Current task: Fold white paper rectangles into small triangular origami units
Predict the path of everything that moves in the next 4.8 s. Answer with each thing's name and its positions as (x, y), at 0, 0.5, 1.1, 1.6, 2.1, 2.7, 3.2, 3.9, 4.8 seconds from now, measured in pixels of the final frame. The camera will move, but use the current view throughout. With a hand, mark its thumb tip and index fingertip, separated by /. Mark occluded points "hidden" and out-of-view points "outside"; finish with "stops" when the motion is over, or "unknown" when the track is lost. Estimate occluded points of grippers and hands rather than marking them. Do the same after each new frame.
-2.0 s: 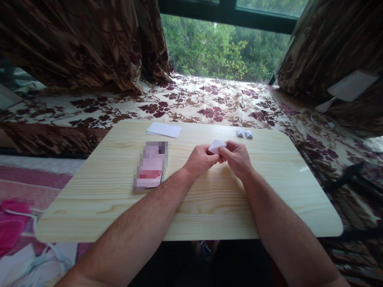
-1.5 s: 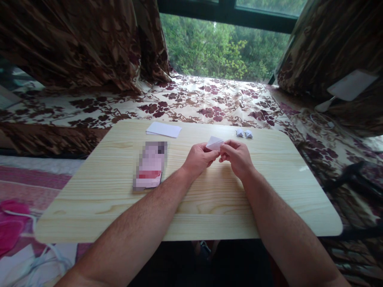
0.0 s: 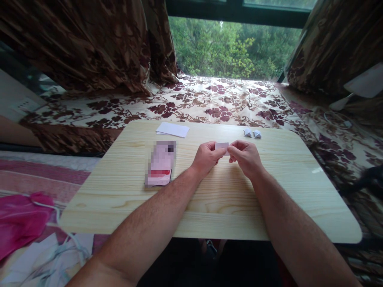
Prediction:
left hand: (226, 151)/(222, 154) (228, 153)/(221, 155) (224, 145)/(216, 149) (227, 148)/(221, 151) (224, 144)/(219, 147) (222, 142)/(219, 146) (221, 141)/(219, 145) (225, 142)/(222, 147) (226, 145)/(223, 153)
right hand: (228, 148)/(230, 152) (228, 150)/(230, 154) (226, 147)/(228, 151) (228, 146)/(231, 152) (224, 149)/(228, 148) (223, 152)/(226, 146) (224, 150)/(229, 147) (230, 146)/(228, 143) (229, 149)/(227, 150)

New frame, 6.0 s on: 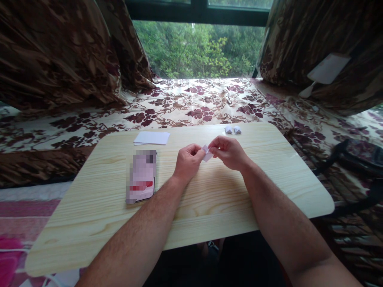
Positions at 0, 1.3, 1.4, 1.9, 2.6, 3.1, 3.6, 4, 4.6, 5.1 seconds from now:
left hand: (205, 151)/(203, 157) (208, 149)/(206, 152) stops

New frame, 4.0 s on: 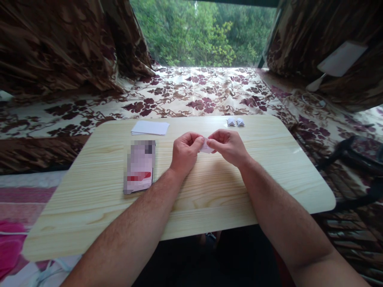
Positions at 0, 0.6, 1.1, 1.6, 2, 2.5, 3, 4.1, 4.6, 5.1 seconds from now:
right hand: (205, 142)/(208, 143) (206, 142)/(210, 145) (207, 142)/(210, 146) (207, 142)/(210, 146) (208, 142)/(212, 146) (207, 140)/(209, 145) (204, 141)/(208, 145) (205, 140)/(208, 133) (208, 143)/(210, 139) (209, 149)/(210, 145)

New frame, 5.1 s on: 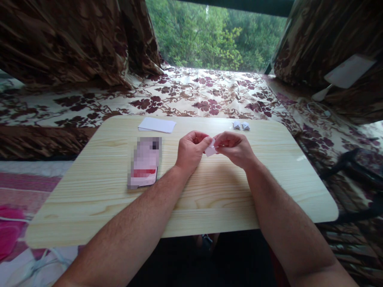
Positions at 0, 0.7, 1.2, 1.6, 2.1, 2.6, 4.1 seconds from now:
left hand: (213, 138)/(209, 139) (215, 146)/(213, 139) (216, 148)/(210, 139) (215, 148)/(209, 139) (214, 147)/(208, 138) (217, 145)/(214, 141) (214, 140)/(211, 142)
right hand: (216, 150)/(217, 146) (218, 148)/(219, 146) (220, 152)/(220, 148) (218, 148)/(220, 147) (216, 144)/(219, 143) (216, 142)/(219, 141) (210, 143)/(214, 148)

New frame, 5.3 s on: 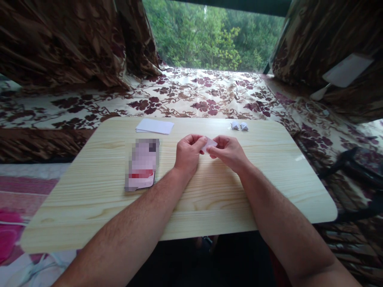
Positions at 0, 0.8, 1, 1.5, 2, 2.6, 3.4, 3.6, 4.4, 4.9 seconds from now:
folded white paper: (209, 145) (210, 148) (209, 149) (211, 152) (209, 153) (207, 153) (206, 143) stops
left hand: (207, 137)/(205, 140) (211, 142)/(209, 144) (211, 141)/(209, 145) (213, 143)/(211, 146) (211, 142)/(208, 146) (210, 142)/(206, 145) (203, 135)/(201, 139) (204, 135)/(201, 138) (213, 143)/(211, 148) (211, 144)/(209, 148)
right hand: (207, 149)/(210, 149) (208, 145)/(213, 149) (208, 145)/(214, 150) (212, 145)/(213, 151) (211, 147)/(213, 152) (208, 148)/(211, 154) (215, 140)/(217, 137) (211, 143)/(214, 139) stops

